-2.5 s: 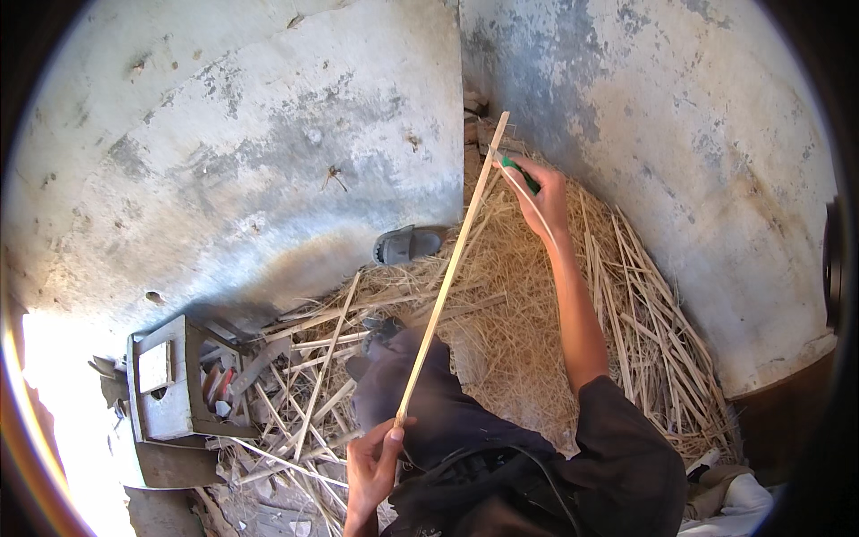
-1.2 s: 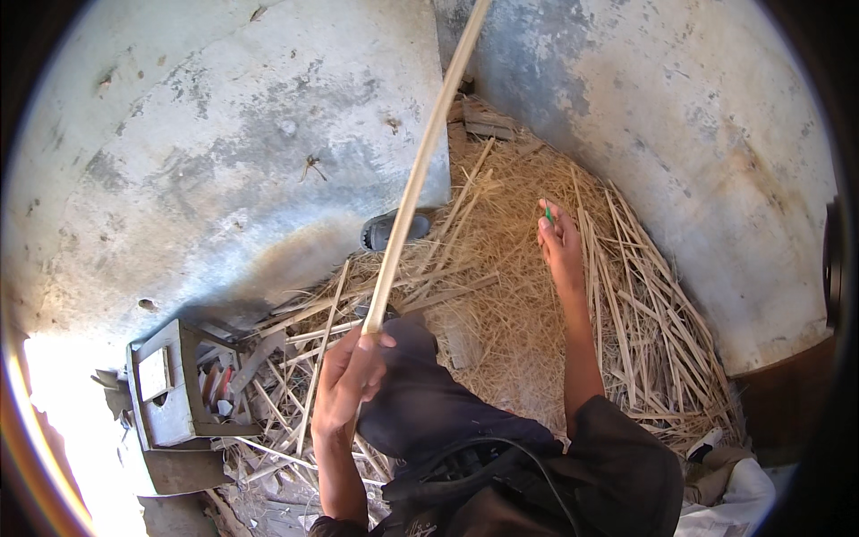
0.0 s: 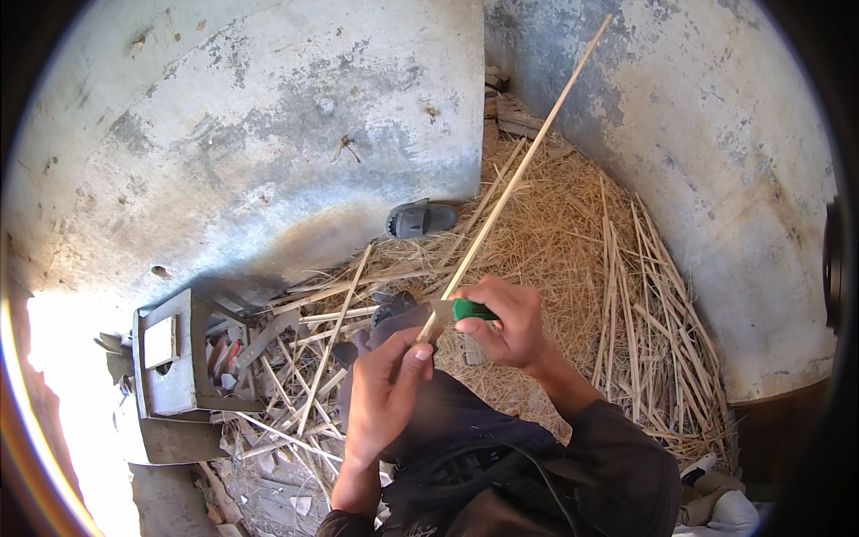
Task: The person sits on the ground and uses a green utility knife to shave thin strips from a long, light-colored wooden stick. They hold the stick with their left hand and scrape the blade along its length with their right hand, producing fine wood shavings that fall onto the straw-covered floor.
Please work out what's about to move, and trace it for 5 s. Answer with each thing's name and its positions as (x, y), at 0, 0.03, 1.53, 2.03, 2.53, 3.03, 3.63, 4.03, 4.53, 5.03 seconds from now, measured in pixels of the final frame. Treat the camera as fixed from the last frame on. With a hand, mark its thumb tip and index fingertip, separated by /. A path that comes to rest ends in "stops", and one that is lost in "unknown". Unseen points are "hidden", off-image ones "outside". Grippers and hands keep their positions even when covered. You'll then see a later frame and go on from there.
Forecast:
long light-colored wooden stick: (507, 195) (508, 195) (525, 196) (506, 209) (533, 198) (524, 193) (524, 210) (523, 213) (517, 221) (505, 246)
green utility knife: (468, 310) (466, 311) (511, 293) (550, 251) (487, 335) (484, 331) (498, 317) (501, 315) (515, 292) (540, 256)
left hand: (425, 342)/(434, 332) (427, 342)/(435, 331) (441, 359)/(443, 346) (426, 373)/(427, 355) (445, 362)/(436, 337) (446, 357)/(433, 334) (447, 366)/(437, 337) (443, 371)/(433, 348) (436, 382)/(427, 363) (426, 400)/(421, 383)
right hand: (452, 324)/(459, 294) (448, 329)/(456, 298) (493, 302)/(499, 275) (543, 259)/(536, 248) (469, 350)/(477, 319) (467, 347)/(474, 314) (479, 332)/(490, 299) (483, 329)/(491, 296) (497, 300)/(503, 276) (522, 261)/(526, 241)

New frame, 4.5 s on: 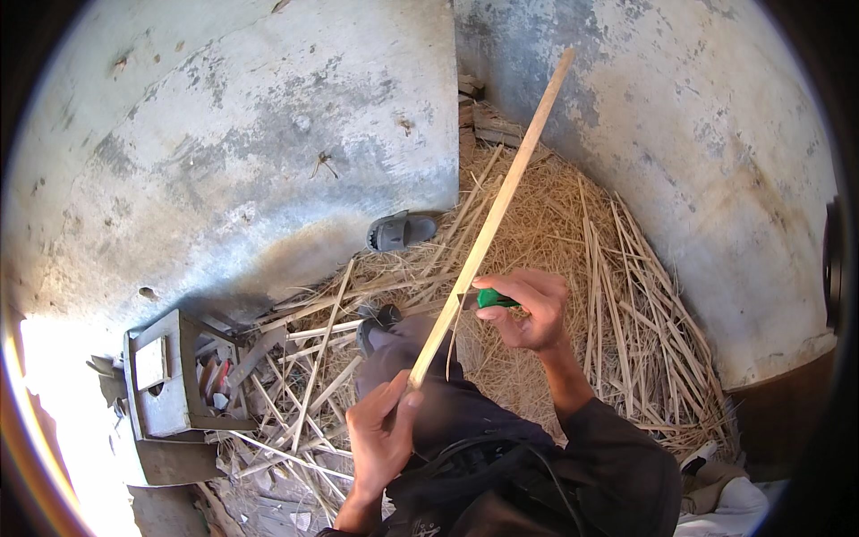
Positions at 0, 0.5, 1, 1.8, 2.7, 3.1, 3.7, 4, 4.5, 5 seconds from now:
long light-colored wooden stick: (490, 228) (481, 253) (477, 286) (455, 246) (502, 243) (496, 225) (504, 194) (504, 195) (494, 193) (492, 190)
green utility knife: (491, 298) (515, 262) (557, 185) (519, 221) (526, 240) (532, 232) (464, 340) (458, 350) (459, 345) (460, 342)
left hand: (419, 391)/(409, 372) (411, 408)/(406, 392) (403, 433)/(406, 420) (385, 403)/(415, 406) (431, 398)/(423, 357) (424, 394)/(418, 359) (440, 368)/(422, 322) (442, 384)/(429, 320) (463, 372)/(433, 321) (459, 375)/(424, 332)
right hand: (474, 307)/(479, 283) (497, 267)/(500, 248) (546, 180)/(540, 172) (504, 229)/(510, 213) (512, 243)/(488, 230) (529, 232)/(495, 212) (447, 362)/(453, 328) (442, 367)/(449, 335) (443, 358)/(449, 328) (446, 355)/(454, 322)

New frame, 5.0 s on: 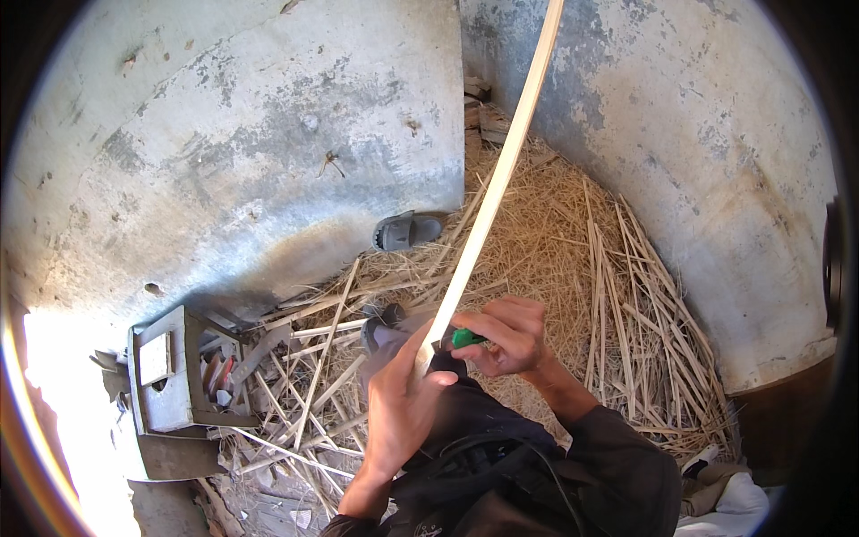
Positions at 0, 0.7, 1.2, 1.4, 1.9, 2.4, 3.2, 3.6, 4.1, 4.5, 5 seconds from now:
long light-colored wooden stick: (495, 188) (510, 189) (506, 188) (508, 189) (508, 220) (518, 197) (524, 186) (518, 186) (497, 214) (503, 188) (525, 235)
green utility knife: (463, 338) (470, 337) (472, 332) (474, 331) (527, 244) (469, 335) (476, 337) (473, 337) (497, 283) (493, 301) (555, 248)
left hand: (462, 370)/(428, 328) (440, 365)/(432, 340) (437, 360)/(435, 345) (436, 363)/(436, 351) (433, 393)/(430, 387) (437, 360)/(428, 348) (445, 365)/(450, 358) (440, 369)/(447, 370) (431, 382)/(436, 381) (455, 348)/(455, 324) (458, 373)/(463, 351)
right hand: (449, 351)/(457, 318) (451, 355)/(463, 323) (452, 349)/(463, 317) (453, 348)/(465, 315) (519, 256)/(512, 251) (449, 355)/(458, 321) (455, 350)/(471, 320) (455, 351)/(469, 321) (478, 292)/(490, 274) (469, 316)/(481, 290) (529, 252)/(538, 236)

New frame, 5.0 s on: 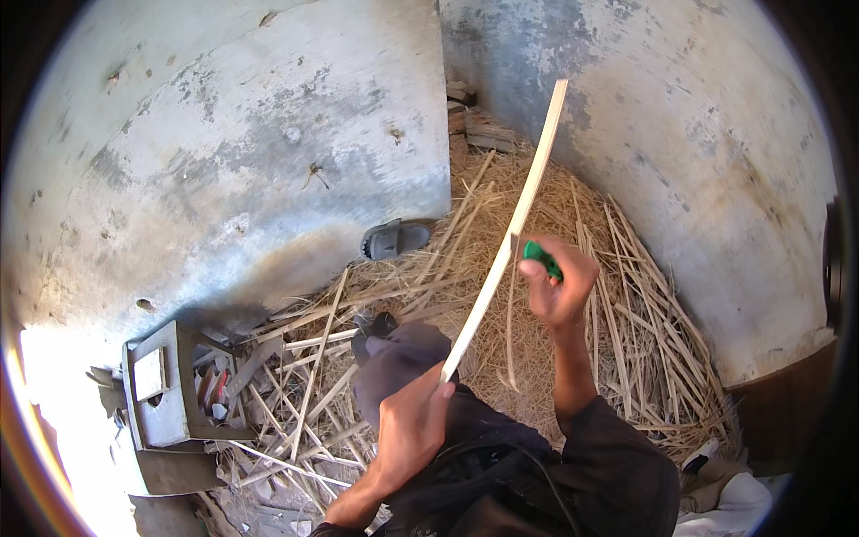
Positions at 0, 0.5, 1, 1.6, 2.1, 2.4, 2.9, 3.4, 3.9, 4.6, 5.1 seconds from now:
long light-colored wooden stick: (509, 244) (477, 272) (427, 256) (476, 211) (477, 206) (475, 210) (463, 239) (461, 257) (473, 228) (459, 249) (453, 294)
green utility knife: (540, 256) (541, 206) (573, 160) (463, 321) (461, 330) (462, 326) (496, 265) (528, 220) (460, 331) (469, 310) (518, 218)
left hand: (444, 384)/(449, 362) (421, 410)/(424, 391) (393, 397)/(388, 380) (423, 361)/(409, 338) (428, 363)/(423, 342) (427, 364)/(422, 344) (414, 386)/(417, 369) (413, 398)/(408, 382) (420, 376)/(414, 357) (412, 393)/(412, 375) (406, 424)/(408, 411)
right hand: (513, 262)/(522, 245) (524, 206)/(523, 199) (557, 151)/(564, 153) (445, 338)/(453, 306) (443, 346)/(451, 315) (447, 338)/(456, 308) (482, 269)/(484, 249) (524, 226)/(510, 223) (439, 347)/(450, 319) (450, 325)/(460, 298) (499, 220)/(497, 210)

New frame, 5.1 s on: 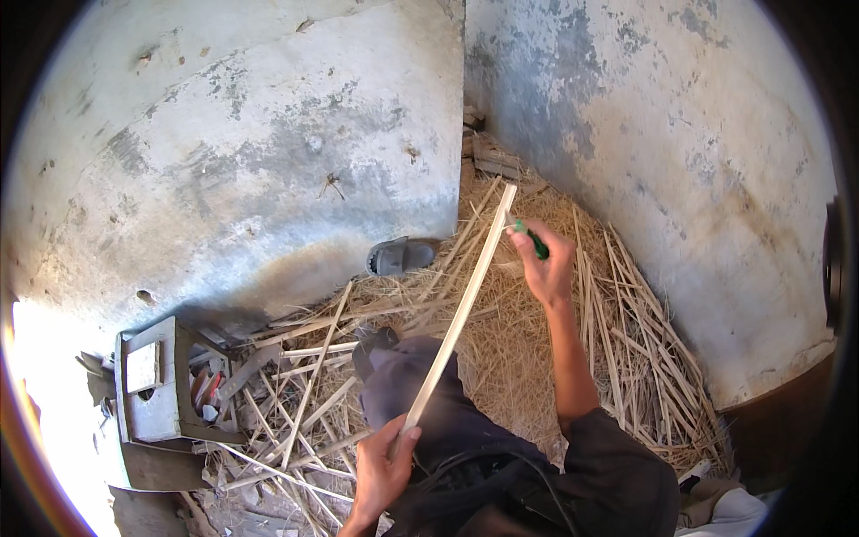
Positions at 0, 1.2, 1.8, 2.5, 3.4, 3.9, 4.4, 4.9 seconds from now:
long light-colored wooden stick: (466, 306) (425, 324) (460, 320) (469, 257) (479, 256) (478, 251) (504, 279) (494, 269)
green utility knife: (530, 238) (515, 282) (526, 275) (497, 315) (478, 326) (497, 330) (544, 283) (525, 296)
left hand: (415, 430)/(416, 418) (389, 344)/(394, 333) (406, 367)/(389, 341) (407, 365)/(425, 356) (421, 375)/(432, 385) (418, 375)/(428, 378) (426, 386)/(444, 400) (448, 347)/(465, 361)
right hand: (514, 238)/(510, 229) (502, 267)/(483, 264) (501, 265)/(485, 272) (485, 323)/(481, 300) (459, 340)/(468, 312) (492, 341)/(470, 337) (507, 286)/(494, 274) (484, 305)/(476, 294)

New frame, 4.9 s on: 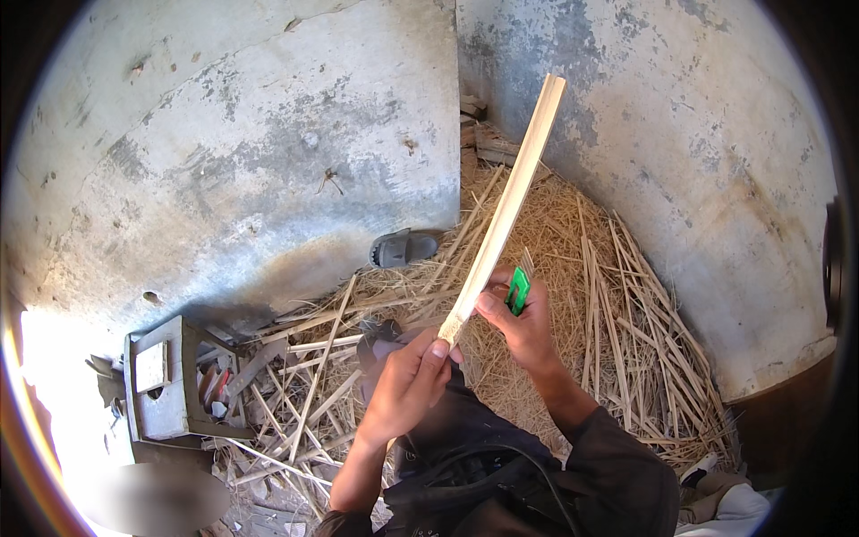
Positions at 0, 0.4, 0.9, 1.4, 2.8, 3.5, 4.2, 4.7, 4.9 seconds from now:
long light-colored wooden stick: (486, 262) (488, 265) (480, 254) (479, 263) (466, 322) (448, 283) (461, 280) (464, 292) (471, 325)
green utility knife: (518, 289) (512, 301) (486, 333) (473, 352) (529, 259) (483, 332) (462, 357) (465, 358) (537, 263)
left hand: (439, 341)/(458, 355) (440, 344)/(464, 342) (436, 351)/(446, 372) (426, 370)/(439, 394) (420, 410)/(427, 428) (416, 378)/(422, 400) (422, 382)/(436, 408) (420, 388)/(430, 418) (421, 414)/(424, 441)
right hand: (476, 298)/(469, 287) (491, 314)/(481, 298) (467, 353)/(464, 313) (456, 371)/(454, 326) (511, 261)/(511, 249) (464, 348)/(470, 325) (446, 374)/(449, 341) (454, 370)/(458, 343) (522, 263)/(520, 250)

